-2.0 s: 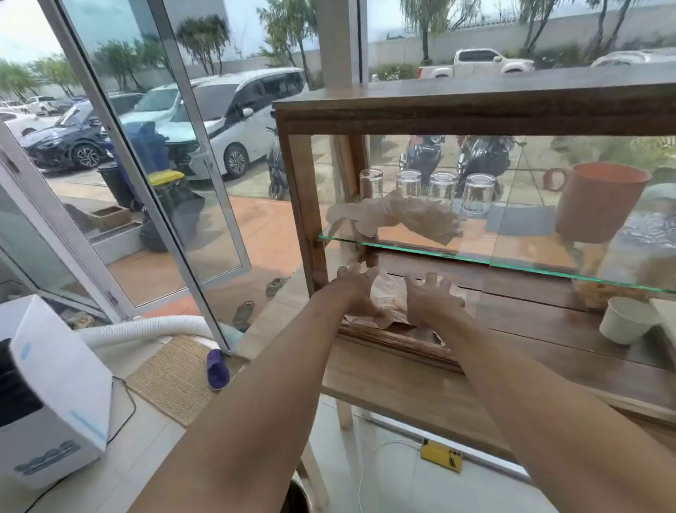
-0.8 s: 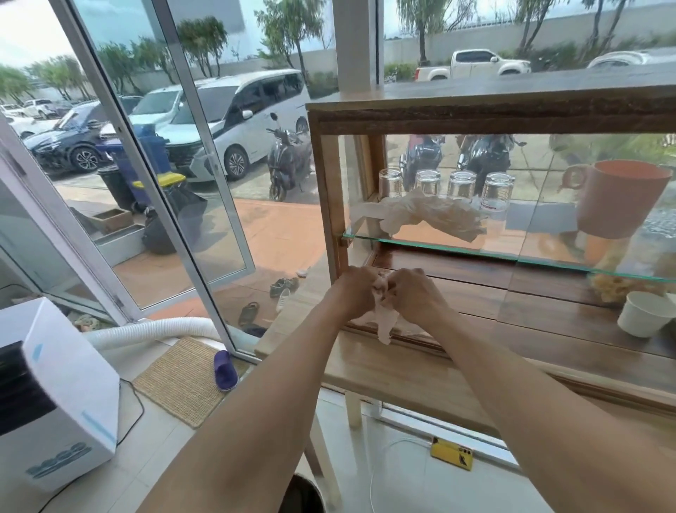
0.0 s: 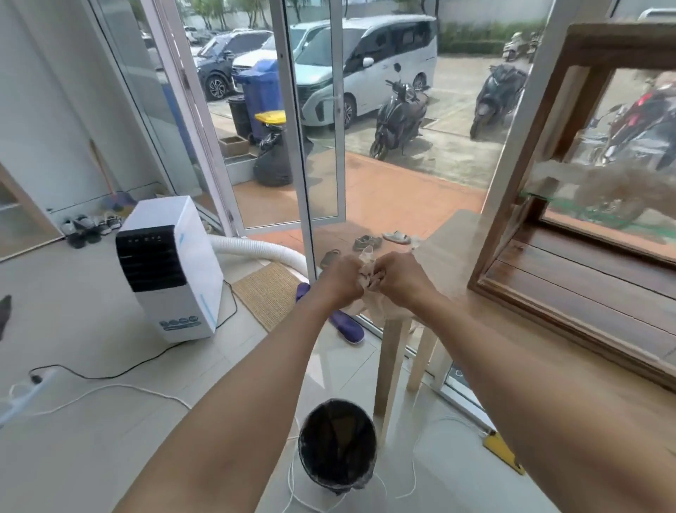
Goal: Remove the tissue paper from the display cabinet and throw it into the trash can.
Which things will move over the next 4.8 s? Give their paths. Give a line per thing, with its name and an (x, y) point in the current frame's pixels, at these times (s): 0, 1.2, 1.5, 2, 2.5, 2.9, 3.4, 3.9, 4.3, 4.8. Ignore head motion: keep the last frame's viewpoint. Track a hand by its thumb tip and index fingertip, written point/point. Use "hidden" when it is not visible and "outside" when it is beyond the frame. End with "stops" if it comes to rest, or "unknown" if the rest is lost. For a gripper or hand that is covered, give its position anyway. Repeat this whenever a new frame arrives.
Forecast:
crumpled tissue paper: (372, 283) (332, 431) (338, 439) (336, 433) (340, 445) stops
crumpled tissue paper: (602, 188) (602, 188) (602, 188) (602, 188) (602, 188) (602, 188) (602, 188) (602, 188) (617, 181) (614, 198)
left hand: (363, 283)/(362, 284) (317, 437)/(322, 440) (320, 446)/(324, 447) (329, 438)/(321, 433) (311, 400)/(303, 394) (299, 300)/(291, 294) (434, 223)/(429, 208) (628, 197)/(622, 152) (621, 189)/(608, 154) (595, 195)/(615, 201)
right hand: (379, 285)/(373, 288) (341, 426)/(344, 421) (351, 429)/(353, 432) (340, 421)/(346, 419) (328, 391)/(328, 377) (322, 292)/(325, 280) (455, 223)/(459, 209) (664, 184)/outside (661, 206)/(660, 159) (646, 197)/(638, 204)

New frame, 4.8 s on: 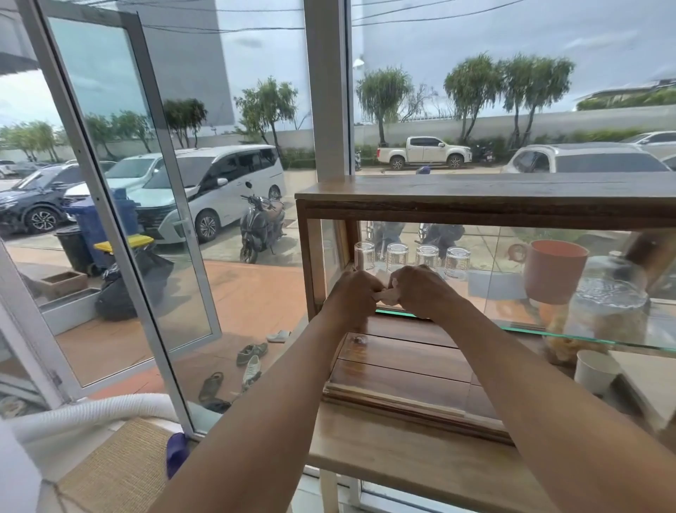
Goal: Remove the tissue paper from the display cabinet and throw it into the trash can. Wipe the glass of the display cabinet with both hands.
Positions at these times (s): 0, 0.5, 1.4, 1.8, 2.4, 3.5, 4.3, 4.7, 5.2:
crumpled tissue paper: (387, 293) (331, 318) (119, 487) outside outside outside hidden hidden hidden
left hand: (369, 297)/(384, 297) (335, 329)/(336, 332) (121, 492)/(112, 506) outside outside outside (259, 326)/(233, 287) (481, 316)/(457, 267) (632, 319)/(633, 270)
right hand: (397, 293)/(397, 298) (339, 330)/(341, 328) (143, 484)/(146, 483) outside outside outside (281, 325)/(288, 290) (529, 295)/(538, 258) (673, 299)/outside

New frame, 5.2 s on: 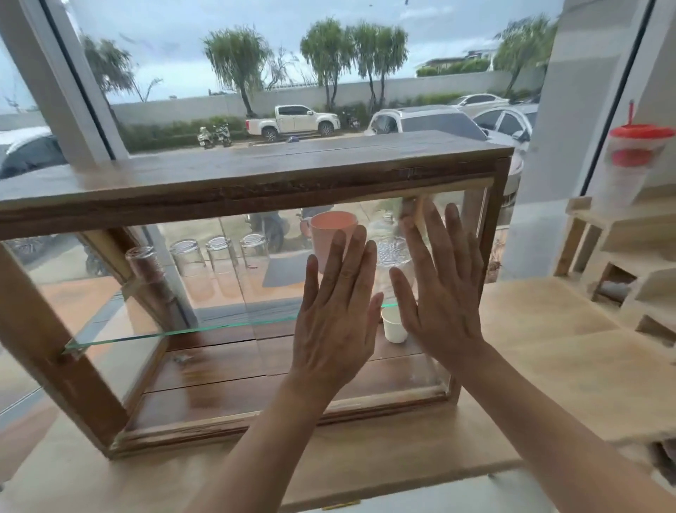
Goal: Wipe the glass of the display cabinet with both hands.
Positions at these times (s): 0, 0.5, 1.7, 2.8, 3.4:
sliding glass cabinet door: (361, 299) (362, 299) (261, 317) (191, 325) (193, 326)
left hand: (373, 288)/(362, 241) (340, 291)/(327, 245) (195, 312)/(165, 262) (129, 305)/(103, 257) (125, 322)/(79, 271)
right hand: (399, 262)/(414, 216) (358, 268)/(377, 219) (221, 308)/(219, 246) (166, 313)/(157, 249) (217, 312)/(216, 258)

